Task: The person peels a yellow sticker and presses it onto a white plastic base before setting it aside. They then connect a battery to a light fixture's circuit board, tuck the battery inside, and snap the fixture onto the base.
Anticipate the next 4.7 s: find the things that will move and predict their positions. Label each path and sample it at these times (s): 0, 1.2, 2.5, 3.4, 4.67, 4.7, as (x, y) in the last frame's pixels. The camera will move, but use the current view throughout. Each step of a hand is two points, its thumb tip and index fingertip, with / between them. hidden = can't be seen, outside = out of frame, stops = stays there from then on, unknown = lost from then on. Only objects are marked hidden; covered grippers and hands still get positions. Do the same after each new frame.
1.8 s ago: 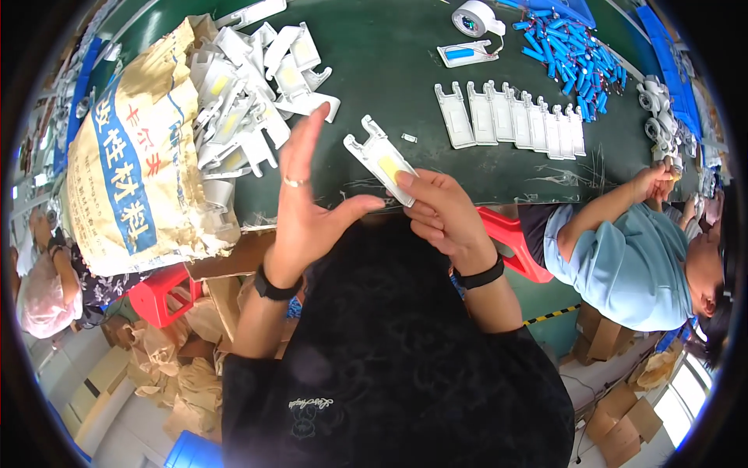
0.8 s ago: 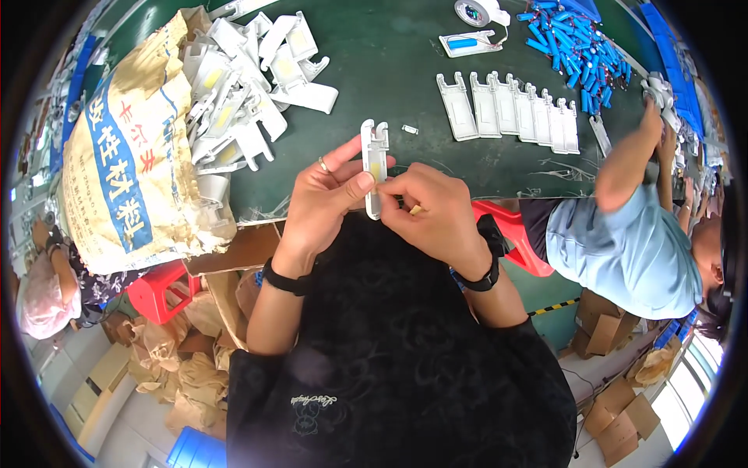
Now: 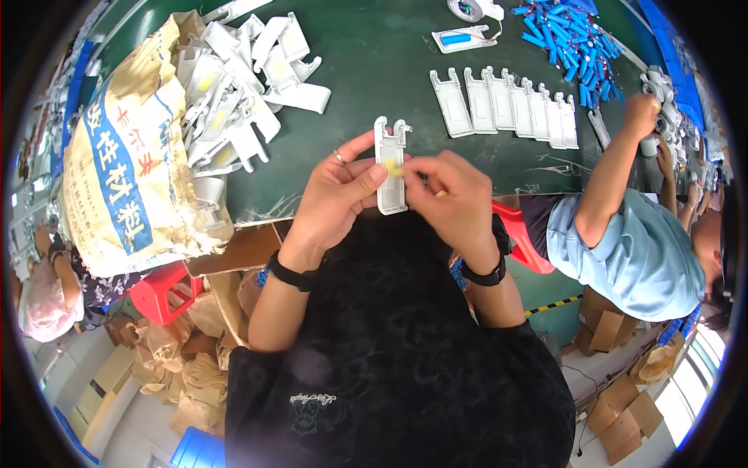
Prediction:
white plastic base: (390, 166) (420, 109) stops
white plastic base: (299, 97) (350, 142) (358, 184) (383, 133) stops
white plastic base: hidden (306, 32) (306, 32) (314, 32) (344, 161) (344, 162)
wad of yellow sticker backings: hidden hidden (424, 182) (499, 201) hidden hidden
left hand: (379, 164)/(381, 132) (352, 176)/(310, 160) (339, 165)/(351, 139) (294, 29)/(315, 17) (332, 181)/(343, 122) (333, 181)/(344, 122)
right hand: (410, 177)/(408, 168) (367, 155)/(353, 158) (384, 180)/(383, 169) (503, 159)/(499, 179) (366, 193)/(356, 184) (366, 193)/(356, 184)

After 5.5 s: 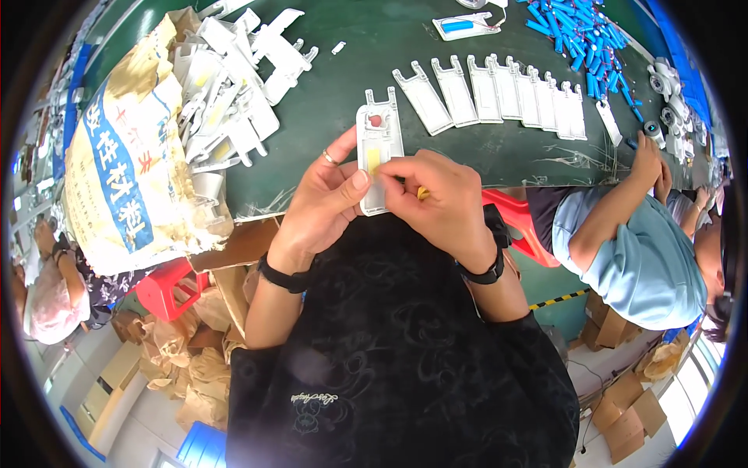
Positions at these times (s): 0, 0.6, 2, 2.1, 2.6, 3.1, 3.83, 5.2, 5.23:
white plastic base: (374, 160) (439, 130) (568, 151) stops
white plastic base: hidden hidden (287, 55) (286, 52) (274, 119) (287, 146) (325, 160) (525, 160) (525, 160)
white plastic base: hidden hidden hidden hidden (279, 43) (279, 43) (279, 43) (303, 20) (314, 44)
wad of yellow sticker backings: (422, 193) (447, 199) (472, 228) (462, 230) (432, 204) (401, 179) hidden (520, 170) (522, 170)
left hand: (361, 168)/(367, 125) (379, 152)/(371, 125) (301, 65)/(257, 56) (300, 62)/(259, 48) (254, 144)/(232, 62) (262, 149)/(270, 105) (304, 156)/(321, 118) (278, 30)/(274, 25) (291, 45)/(292, 36)
right hand: (391, 179)/(387, 170) (427, 160)/(419, 156) (468, 172)/(458, 179) (451, 168)/(420, 154) (319, 101)/(316, 101) (345, 168)/(340, 139) (345, 190)/(332, 183) (525, 155)/(521, 174) (501, 151)/(499, 157)

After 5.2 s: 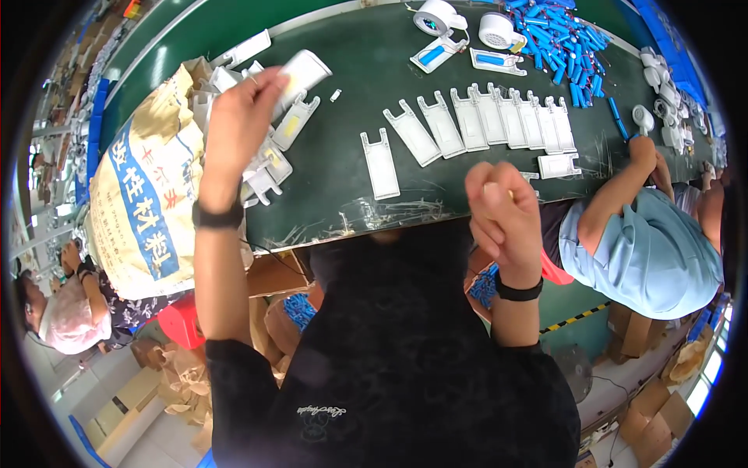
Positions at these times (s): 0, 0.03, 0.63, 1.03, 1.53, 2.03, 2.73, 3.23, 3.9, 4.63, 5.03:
white plastic base: (298, 77) (308, 101) (337, 177) (355, 192) (361, 194) (372, 194) (449, 181) stops
white plastic base: (296, 121) (296, 121) (296, 121) (296, 121) (296, 121) (296, 121) (296, 121) (322, 116) (351, 209) (349, 207) (354, 214)
wad of yellow sticker backings: (498, 193) (500, 192) (425, 205) hidden hidden hidden (557, 222) (488, 200) (426, 207) (399, 236) (402, 226)
left hand: (280, 84)/(276, 78) (291, 99)/(292, 90) (331, 186)/(324, 143) (340, 190)/(347, 157) (347, 193)/(359, 163) (359, 191)/(368, 163) (431, 182)/(429, 165) (325, 133)/(311, 108) (333, 211)/(346, 177) (334, 204)/(343, 174) (337, 212)/(348, 180)
right hand: (501, 178)/(501, 195) (479, 177)/(478, 183) (378, 195)/(380, 195) (376, 219)/(362, 209) (377, 219)/(367, 211) (387, 222)/(378, 212) (572, 207)/(562, 212) (460, 183)/(453, 170) (381, 201)/(381, 179) (369, 234)/(360, 225) (367, 233)/(365, 226)

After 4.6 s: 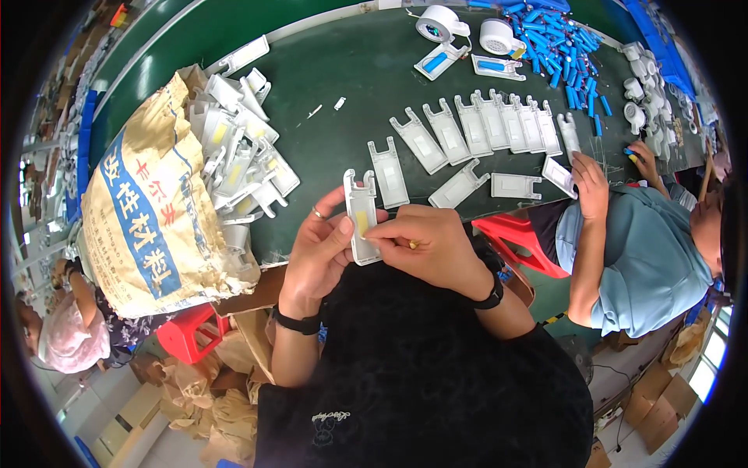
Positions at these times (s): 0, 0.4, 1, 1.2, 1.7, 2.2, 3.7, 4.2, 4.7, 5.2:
white plastic base: (362, 218) (367, 225) (456, 182) (552, 136) (580, 124) stops
white plastic base: hidden hidden hidden hidden hidden hidden (330, 228) (334, 229) (358, 222) (372, 182)
wad of yellow sticker backings: (413, 245) (414, 234) (544, 226) (549, 253) (526, 280) hidden hidden hidden (478, 204) (511, 232)
left hand: (347, 216)/(352, 184) (350, 223)/(357, 190) (448, 171)/(454, 164) (548, 128)/(549, 125) (554, 95)/(553, 85) (238, 137)/(224, 120) (305, 225)/(322, 175) (317, 221)/(330, 183) (364, 211)/(357, 202) (373, 232)/(308, 180)
right hand: (382, 243)/(375, 236) (380, 243)/(379, 236) (550, 204)/(541, 213) (560, 233)/(550, 245) (529, 246)/(528, 264) (441, 224)/(420, 275) (363, 240)/(354, 223) (352, 236)/(345, 227) (492, 193)/(485, 194) (517, 198)/(514, 221)

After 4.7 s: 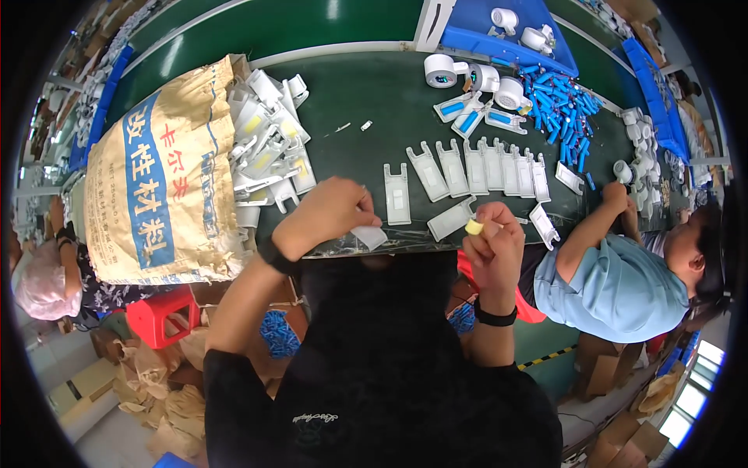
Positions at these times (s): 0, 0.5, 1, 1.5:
white plastic base: (366, 230) (386, 197) stops
wad of yellow sticker backings: (476, 228) (500, 257) (360, 264) (292, 266)
left hand: (373, 222)/(367, 214) (376, 243)/(331, 183) (380, 232)/(344, 181) (267, 304)/(263, 294)
right hand: (489, 220)/(482, 221) (508, 229)/(503, 249) (468, 244)/(458, 256) (281, 251)/(279, 262)

